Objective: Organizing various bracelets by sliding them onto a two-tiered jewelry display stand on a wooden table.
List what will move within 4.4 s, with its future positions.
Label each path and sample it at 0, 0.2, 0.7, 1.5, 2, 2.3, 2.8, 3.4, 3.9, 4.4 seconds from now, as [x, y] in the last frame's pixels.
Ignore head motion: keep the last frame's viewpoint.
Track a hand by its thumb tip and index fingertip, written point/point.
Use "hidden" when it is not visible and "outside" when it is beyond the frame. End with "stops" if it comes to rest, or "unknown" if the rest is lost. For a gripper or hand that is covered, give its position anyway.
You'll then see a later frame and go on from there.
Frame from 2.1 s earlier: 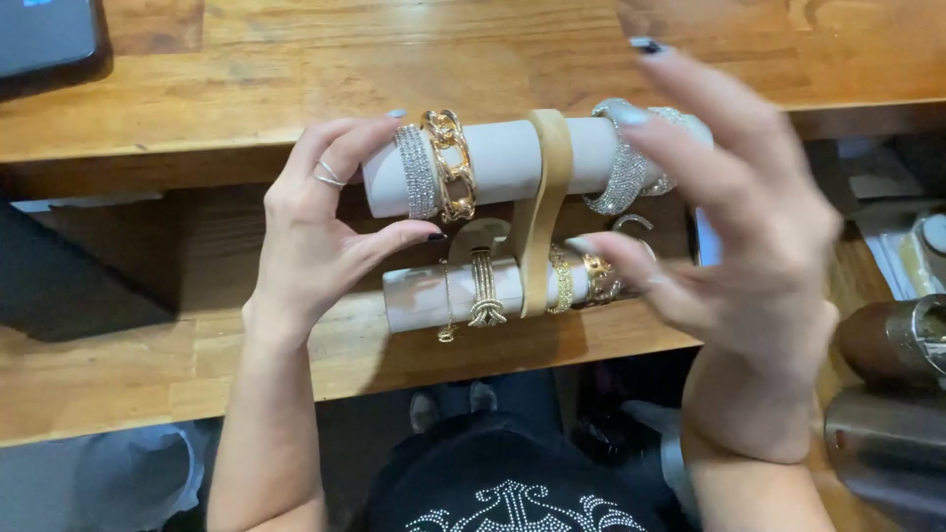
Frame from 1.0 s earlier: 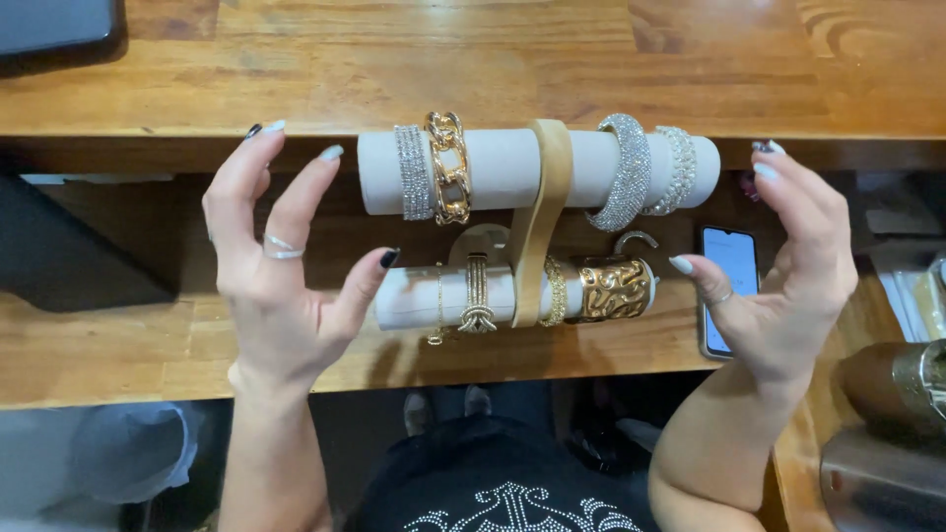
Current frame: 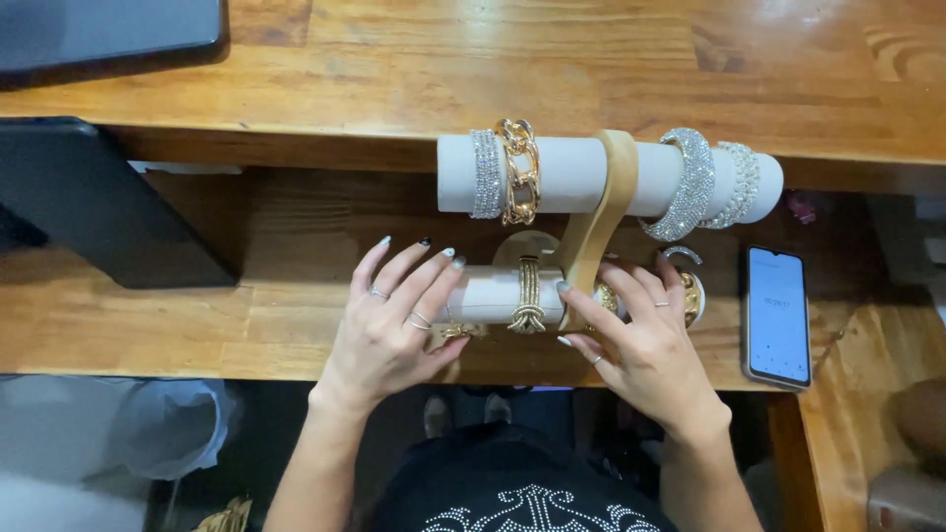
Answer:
thin gold knot bangle: [455, 325] [406, 301] [392, 293] [372, 276] stops
wide hammered gold cuff: [673, 299] [673, 299] [673, 299] [644, 303] [738, 310] [684, 320] [706, 294] stops
gold rope knot bracelet: [528, 296] [528, 296] [528, 296] [528, 296] [528, 296] [528, 296] [511, 287] [457, 303] [372, 281] [370, 288]
left hand: [466, 327]/[459, 269] [427, 323]/[396, 273] [402, 318]/[371, 270] [485, 299]/[509, 278] [470, 305]/[493, 281] [478, 314]/[495, 281] [515, 329]/[520, 281] [463, 307]/[465, 271] [397, 295]/[360, 251] [452, 333]/[371, 232]
right hand: [573, 333]/[568, 292] [572, 334]/[567, 292] [618, 332]/[640, 292] [616, 330]/[638, 264] [697, 315]/[770, 280] [633, 328]/[696, 301] [675, 355]/[736, 287] [577, 328]/[597, 278] [578, 326]/[601, 275] [572, 326]/[596, 269]

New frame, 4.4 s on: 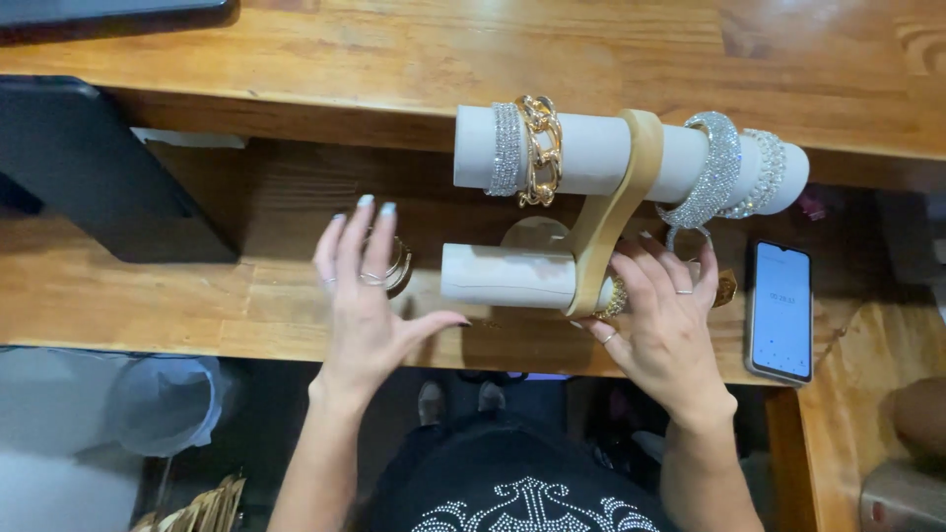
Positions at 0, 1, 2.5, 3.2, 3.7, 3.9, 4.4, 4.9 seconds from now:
gold beaded bracelet: [612, 296] [752, 309] hidden [701, 322] stops
rhinestone row bracelet: [506, 149] [506, 149] [483, 164] [355, 242] [347, 234] stops
silver pearl bracelet: [761, 174] [761, 174] [761, 174] [761, 174] [761, 174] [761, 174] [784, 186] [888, 223]
left hand: [466, 319]/[388, 212] [474, 305]/[486, 252] [496, 188]/[494, 110] [386, 251]/[334, 216] [377, 251]/[311, 189] [477, 227]/[409, 138] [496, 188]/[490, 117] [476, 184]/[466, 116]
right hand: [587, 316]/[616, 259] [714, 322]/[786, 299] [564, 212]/[592, 114] [580, 199]/[609, 134] [685, 224]/[777, 133] [675, 233]/[753, 124] [733, 227]/[751, 133] [814, 241]/[929, 193]

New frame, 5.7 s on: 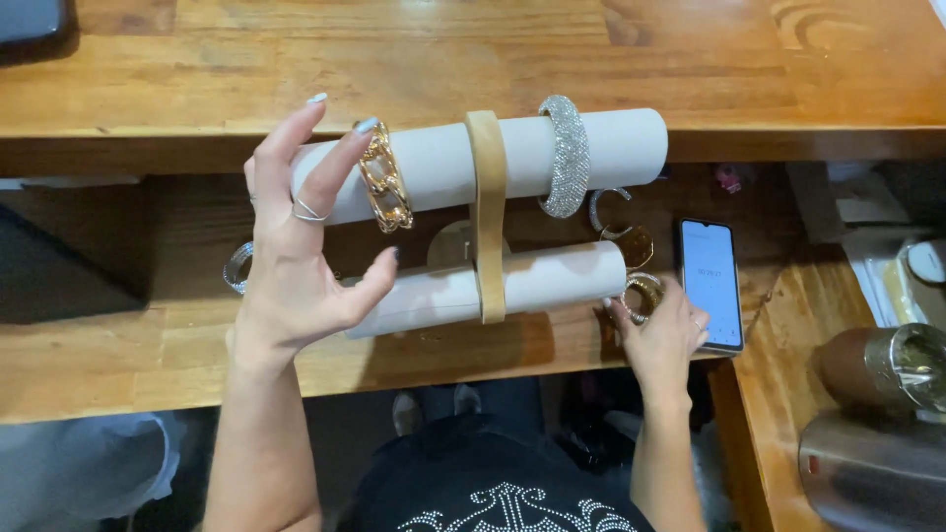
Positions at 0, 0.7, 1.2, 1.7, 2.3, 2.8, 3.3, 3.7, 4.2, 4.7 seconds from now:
gold chain link bracelet: [383, 176] [383, 193] [327, 203] [234, 196] [307, 254] [313, 259] stops
domed rhinestone cuff: [566, 157] [566, 157] [566, 157] [566, 157] [578, 178] [586, 192] [609, 179] [736, 175] [648, 333] [559, 319]
two-tiered bracelet display stand: [489, 217] [484, 221] [492, 226] [499, 225] [502, 222] [515, 221] [517, 220] [496, 219] [505, 217] [506, 215]
left hand: [392, 252]/[368, 137] [425, 221]/[396, 131] [356, 210]/[342, 160] [293, 217]/[216, 147] [338, 266]/[276, 247] [274, 293]/[235, 225] [390, 203]/[349, 135] [366, 206]/[317, 138] [363, 211]/[287, 128] [371, 234]/[283, 142]
right hand: [607, 297]/[658, 281] [458, 239]/[448, 135] [474, 221]/[461, 150] [486, 212]/[470, 138] [478, 211]/[478, 134] [558, 233]/[580, 122] [587, 221]/[604, 124] [685, 208]/[775, 118] [635, 357]/[679, 303] [537, 338]/[598, 290]

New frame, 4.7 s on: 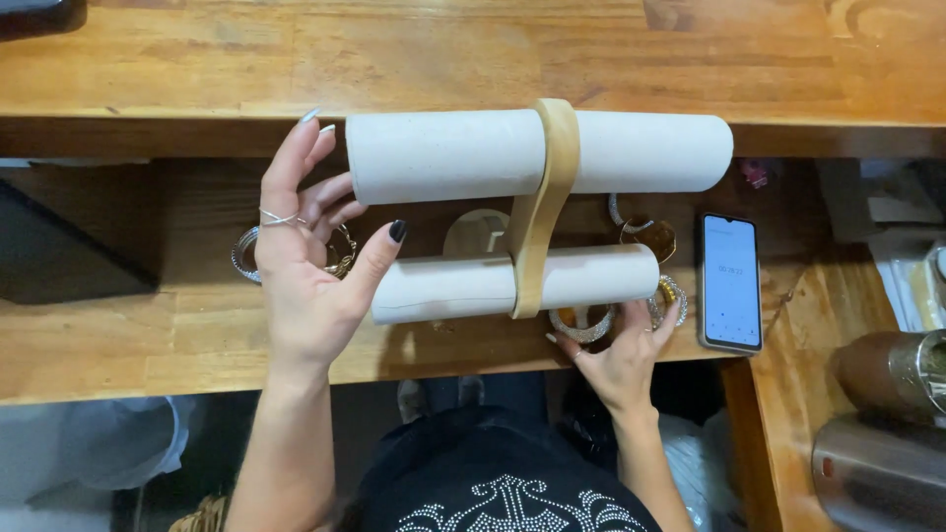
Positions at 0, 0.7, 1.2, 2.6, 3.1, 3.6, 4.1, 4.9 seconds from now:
wide hammered gold cuff: [652, 241] [652, 241] [774, 187] [673, 172] [633, 173] stops
gold chain link bracelet: [338, 251] [338, 251] [338, 251] [338, 251] [338, 251] [338, 251] [308, 247] [442, 320]
left hand: [397, 229]/[308, 130] [360, 292]/[281, 204] [401, 224]/[330, 125] [411, 198]/[379, 123] [414, 201]/[378, 119] [293, 251]/[290, 236] [320, 266]/[317, 260] [436, 409]/[414, 276]
right hand: [554, 334]/[620, 287] [653, 295]/[652, 254] [836, 204]/[818, 170] [620, 215]/[687, 126] [585, 224]/[637, 124] [650, 241]/[717, 125] [638, 341]/[689, 275] [477, 332]/[476, 273]

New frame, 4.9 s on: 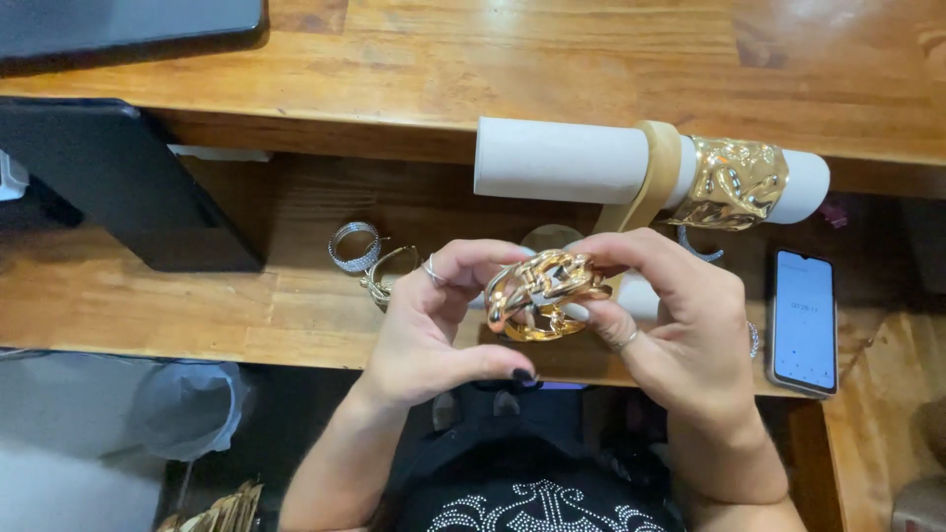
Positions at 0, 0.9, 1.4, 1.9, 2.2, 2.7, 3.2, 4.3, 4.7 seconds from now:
wide hammered gold cuff: [730, 183] [730, 183] [730, 183] [730, 183] [730, 183] [730, 183] [722, 181] [702, 176] [702, 176]
gold chain link bracelet: [544, 296] [568, 215] [561, 184] [562, 189] [570, 177] [563, 161] [603, 171] [591, 171] [591, 171]
left hand: [531, 374]/[519, 257] [585, 162]/[601, 166] [507, 115]/[586, 102] [515, 139]/[568, 127] [545, 256]/[581, 125] [547, 235]/[562, 105] [588, 238]/[611, 118] [383, 312]/[384, 282] [394, 306]/[387, 297]
right hand: [580, 305]/[575, 259] [535, 271]/[585, 258] [524, 234]/[575, 221] [523, 244]/[573, 235] [551, 253]/[581, 224] [674, 255]/[746, 125] [703, 223]/[728, 138] [689, 231]/[737, 159] [682, 253]/[714, 196]

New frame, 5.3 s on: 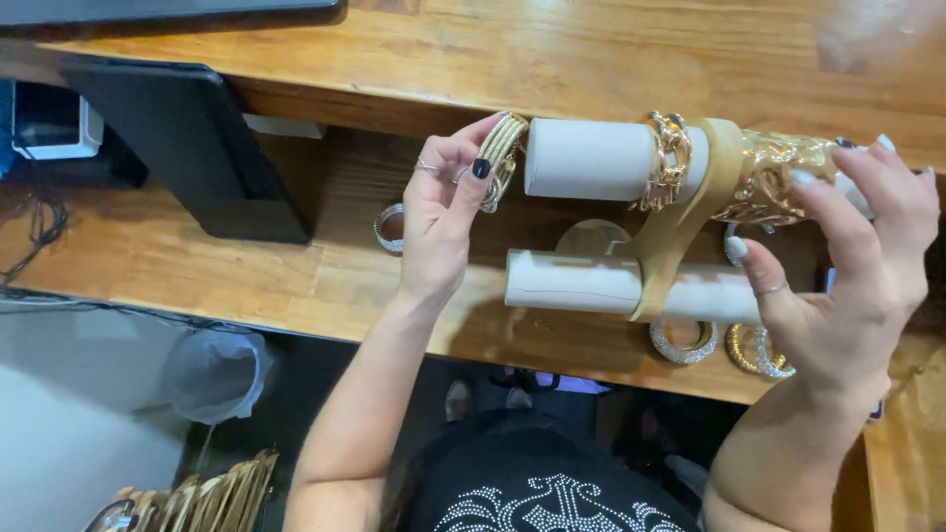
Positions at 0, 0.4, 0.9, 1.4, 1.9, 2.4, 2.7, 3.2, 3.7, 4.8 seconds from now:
thin gold knot bangle: [450, 253] [450, 253] [450, 253] [450, 253] [450, 253] [440, 225] [542, 282] [660, 369] [843, 315] [742, 327]
gold rope knot bracelet: [500, 160] [564, 162] [604, 162] [624, 171] stops
rhinestone row bracelet: [392, 228] [392, 228] [392, 228] [392, 228] [392, 228] [395, 240] [468, 291] [575, 333] [433, 276] [512, 276]
left hand: [483, 166]/[480, 161] [552, 185]/[550, 166] [608, 188]/[596, 123] [432, 184]/[444, 160] [421, 272]/[426, 269] [404, 246]/[408, 242] [486, 331]/[475, 316] [597, 385]/[593, 355] [434, 284]/[413, 258] [528, 307]/[512, 263]
right hand: [747, 246]/[798, 186] [706, 231]/[758, 156] [691, 229]/[745, 159] [725, 249]/[800, 149] [746, 246]/[811, 168] [792, 283]/[861, 237] [576, 414]/[623, 386] [598, 396]/[630, 345] [781, 343]/[844, 280] [690, 321]/[722, 266]

